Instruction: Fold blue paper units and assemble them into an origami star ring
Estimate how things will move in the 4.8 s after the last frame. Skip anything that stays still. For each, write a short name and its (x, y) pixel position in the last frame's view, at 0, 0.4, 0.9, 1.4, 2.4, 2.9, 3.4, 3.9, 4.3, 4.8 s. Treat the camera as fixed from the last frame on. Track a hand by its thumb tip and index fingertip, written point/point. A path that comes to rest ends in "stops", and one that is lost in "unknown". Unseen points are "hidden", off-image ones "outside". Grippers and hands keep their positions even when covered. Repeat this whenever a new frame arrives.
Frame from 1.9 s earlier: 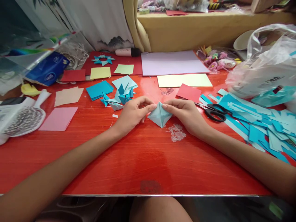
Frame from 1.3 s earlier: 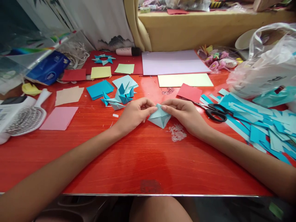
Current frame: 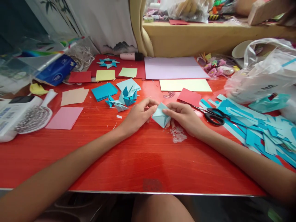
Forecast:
light blue folded paper unit: (161, 115) (160, 109) (162, 109) (161, 109) (157, 109) (159, 109) (160, 109) (157, 119) (160, 110) (161, 109)
left hand: (160, 108)/(158, 108) (160, 110)/(157, 103) (159, 107)/(159, 109) (159, 109)/(155, 105) (154, 102)/(153, 100) (158, 109)/(158, 103) (160, 110)/(159, 107) (161, 111)/(157, 116) (158, 109)/(157, 109) (158, 108)/(159, 106)
right hand: (162, 110)/(164, 117) (165, 108)/(160, 110) (165, 107)/(160, 109) (166, 108)/(160, 106) (166, 113)/(158, 113) (159, 116)/(163, 120) (167, 106)/(164, 111) (161, 116)/(163, 123) (163, 109)/(162, 113) (166, 108)/(166, 104)

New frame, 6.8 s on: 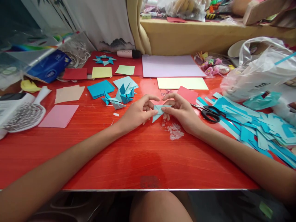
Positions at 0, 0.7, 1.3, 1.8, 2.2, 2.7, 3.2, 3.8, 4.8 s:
light blue folded paper unit: (158, 112) (158, 109) (159, 111) (155, 106) stops
left hand: (158, 111)/(160, 102) (158, 106)/(155, 107) (161, 115)/(170, 104) (159, 108)/(159, 105) (158, 105)/(157, 106) (156, 103)/(158, 107) (156, 107)/(159, 103) (152, 103)/(157, 110) (154, 97)/(149, 110)
right hand: (162, 108)/(163, 100) (159, 111)/(163, 121) (162, 109)/(165, 120) (160, 110)/(161, 112) (157, 114)/(160, 115) (159, 110)/(158, 113) (162, 107)/(162, 115) (161, 109)/(162, 117) (160, 111)/(159, 118)

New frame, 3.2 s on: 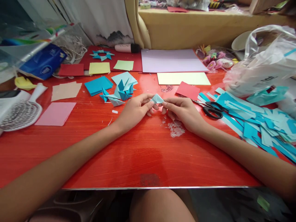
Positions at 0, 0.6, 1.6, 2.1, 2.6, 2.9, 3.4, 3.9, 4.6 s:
light blue folded paper unit: (157, 99) (157, 99) (156, 101) (155, 99) (157, 104) (160, 98) (160, 100) (161, 102) (157, 107)
left hand: (156, 103)/(160, 99) (152, 99)/(157, 106) (153, 93)/(148, 107) (157, 98)/(151, 106) (153, 99)/(154, 111) (145, 92)/(150, 95) (157, 100)/(156, 104) (152, 95)/(153, 102) (166, 108)/(160, 108)
right hand: (162, 103)/(162, 112) (161, 106)/(162, 114) (160, 108)/(159, 114) (159, 107)/(159, 115) (158, 110)/(163, 119) (162, 104)/(164, 112) (166, 99)/(159, 104) (163, 103)/(164, 110) (162, 101)/(162, 116)

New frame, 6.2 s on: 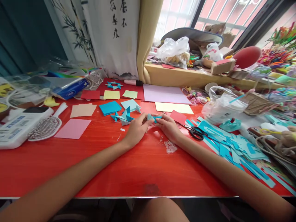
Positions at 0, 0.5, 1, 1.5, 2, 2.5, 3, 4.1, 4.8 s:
light blue folded paper unit: (150, 118) (153, 121) (153, 122) (152, 121) (152, 120) (153, 121) (155, 122) stops
dark blue folded paper unit: (157, 118) (160, 123) (157, 126) (162, 120) (161, 121) (162, 122) (164, 121) (162, 124) (163, 129)
left hand: (153, 119)/(151, 124) (157, 123)/(154, 127) (157, 122)/(156, 127) (153, 120)/(154, 125) (152, 121)/(154, 126) (153, 121)/(155, 126) (155, 121)/(156, 123) stops
right hand: (156, 118)/(156, 119) (157, 125)/(157, 120) (158, 125)/(156, 122) (162, 121)/(162, 121) (161, 121)/(160, 123) (161, 122)/(161, 123) (164, 121)/(163, 122) (163, 123)/(158, 124) (163, 126)/(158, 126)

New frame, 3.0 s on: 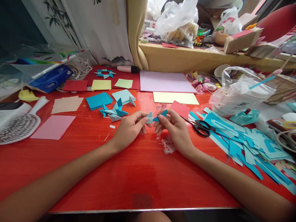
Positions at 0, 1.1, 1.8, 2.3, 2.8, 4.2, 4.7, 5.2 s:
dark blue folded paper unit: (160, 116) (158, 119) (160, 125) (160, 124) (163, 121) (160, 122) (161, 121) (159, 119)
left hand: (149, 117)/(151, 119) (148, 118)/(153, 117) (148, 120)/(153, 117) (146, 118)/(152, 115) (146, 117)/(152, 115) (148, 117)/(153, 114) (148, 118)/(154, 116) (148, 117)/(152, 113)
right hand: (160, 116)/(159, 117) (160, 119)/(154, 119) (159, 123)/(154, 122) (161, 122)/(154, 122) (163, 120)/(158, 120) (160, 122)/(158, 117) (160, 122)/(160, 123) (159, 119)/(160, 127)

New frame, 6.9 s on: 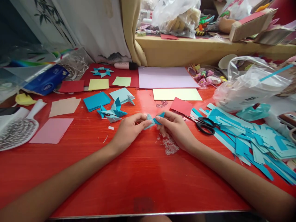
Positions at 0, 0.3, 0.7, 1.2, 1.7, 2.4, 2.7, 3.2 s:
light blue folded paper unit: (149, 122) (148, 122) (147, 123) (152, 137) (150, 143) (149, 143) (149, 139) (147, 128)
dark blue folded paper unit: (159, 118) (158, 119) (157, 121) (158, 123) (158, 130) (156, 129) (155, 126) (149, 116)
dark blue folded paper unit: (117, 103) (117, 103) (117, 103) (117, 103) (118, 106) (137, 113) stops
light blue folded paper unit: (130, 99) (130, 99) (130, 99) (130, 99) (130, 98) (129, 97) (140, 99) (159, 114)
left hand: (153, 120)/(150, 125) (149, 119)/(147, 125) (153, 124)/(149, 127) (158, 130)/(157, 130) (159, 135)/(156, 137) (157, 134)/(154, 138) (156, 129)/(153, 133) (152, 121)/(150, 121)
right hand: (157, 116)/(159, 123) (155, 118)/(158, 125) (152, 122)/(156, 127) (137, 105)/(139, 104) (122, 99)/(121, 99) (128, 101)/(128, 99) (140, 98)/(143, 98) (163, 110)/(161, 106)

